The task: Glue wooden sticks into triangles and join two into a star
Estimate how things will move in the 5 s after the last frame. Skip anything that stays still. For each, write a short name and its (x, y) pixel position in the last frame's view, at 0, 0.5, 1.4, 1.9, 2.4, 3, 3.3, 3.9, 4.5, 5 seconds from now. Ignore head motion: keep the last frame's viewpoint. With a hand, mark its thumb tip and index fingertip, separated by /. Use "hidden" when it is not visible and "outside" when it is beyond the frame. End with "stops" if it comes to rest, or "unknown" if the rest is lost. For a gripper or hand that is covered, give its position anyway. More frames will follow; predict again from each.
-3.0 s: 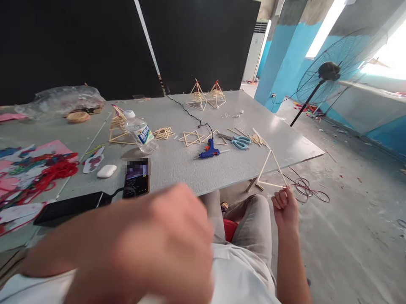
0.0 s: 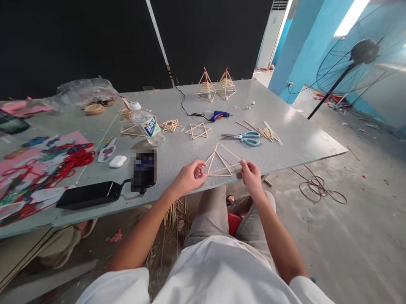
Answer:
wooden stick triangle: (223, 160) (211, 168) (213, 140) stops
wooden stick triangle: (215, 166) (210, 166) (212, 141) stops
left hand: (205, 174)/(204, 167) (200, 167)/(197, 170) (206, 141)/(209, 138) (206, 140)/(208, 132) (207, 140)/(209, 135) (207, 145)/(208, 138) stops
right hand: (242, 158)/(240, 167) (223, 163)/(229, 161) (220, 140)/(221, 145) (221, 140)/(220, 138) (220, 142)/(219, 140) (221, 141)/(219, 140) stops

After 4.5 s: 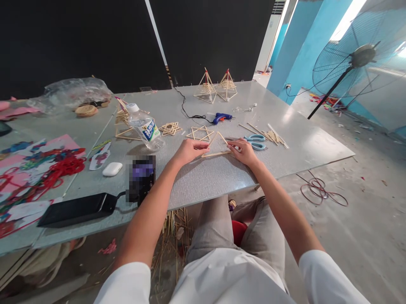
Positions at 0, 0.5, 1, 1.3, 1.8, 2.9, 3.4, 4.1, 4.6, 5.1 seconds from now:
wooden stick triangle: (217, 147) (217, 146) (216, 147) (216, 147) (216, 147) (213, 153) (216, 140) (214, 159) stops
wooden stick triangle: (216, 149) (217, 147) (216, 149) (217, 148) (216, 148) (213, 158) stops
left hand: (210, 151)/(210, 146) (208, 150)/(210, 145) (210, 150)/(210, 145) (210, 150)/(209, 146) (210, 150)/(209, 146) (206, 157)/(205, 158) (204, 144)/(205, 144) (196, 159)/(201, 148) (207, 178)/(191, 148) (212, 183)/(195, 147)
right hand: (228, 146)/(224, 144) (229, 146)/(226, 146) (229, 147)/(226, 147) (229, 145)/(227, 146) (229, 145)/(228, 146) (224, 156)/(226, 158) (227, 146)/(228, 147) (229, 153)/(225, 150) (237, 151)/(232, 146) (237, 153)/(230, 146)

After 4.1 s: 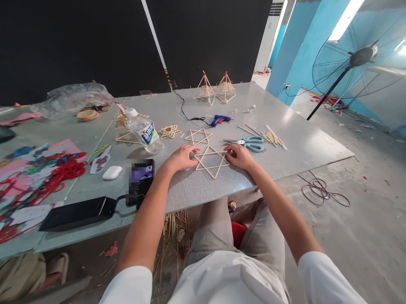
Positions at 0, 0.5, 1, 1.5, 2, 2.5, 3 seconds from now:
left hand: (195, 161)/(200, 151) (205, 181)/(189, 151) (211, 185)/(193, 150) (211, 183)/(194, 150) (210, 182)/(195, 151) (207, 176)/(196, 151) (177, 172)/(188, 176)
right hand: (227, 155)/(224, 152) (235, 153)/(230, 148) (235, 155)/(228, 148) (235, 154)/(227, 147) (235, 154)/(227, 147) (235, 153)/(228, 148) (239, 149)/(233, 150)

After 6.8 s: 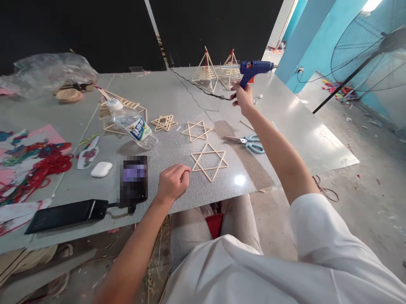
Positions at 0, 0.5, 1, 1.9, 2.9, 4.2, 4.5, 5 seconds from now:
blue hot glue gun: (253, 70) (267, 80) (252, 77) (255, 117) (236, 133) (234, 135) (234, 135) (240, 132)
left hand: (183, 170)/(190, 174) (183, 170)/(190, 174) (183, 170)/(190, 174) (183, 169)/(187, 161) (211, 188)/(188, 149) stops
right hand: (230, 80)/(232, 85) (247, 75)/(245, 88) (237, 90)/(241, 88) (248, 130)/(252, 126) (231, 145)/(231, 143) (230, 148)/(230, 145) (230, 148)/(231, 147) unknown

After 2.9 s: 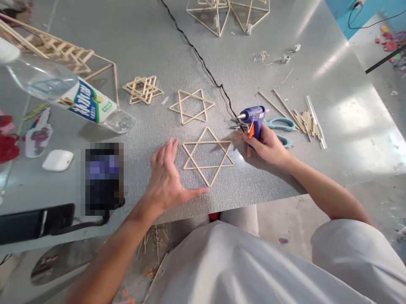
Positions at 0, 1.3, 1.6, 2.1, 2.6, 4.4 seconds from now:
blue hot glue gun: (253, 118) (250, 122) (250, 121) (261, 117) (272, 112) hidden

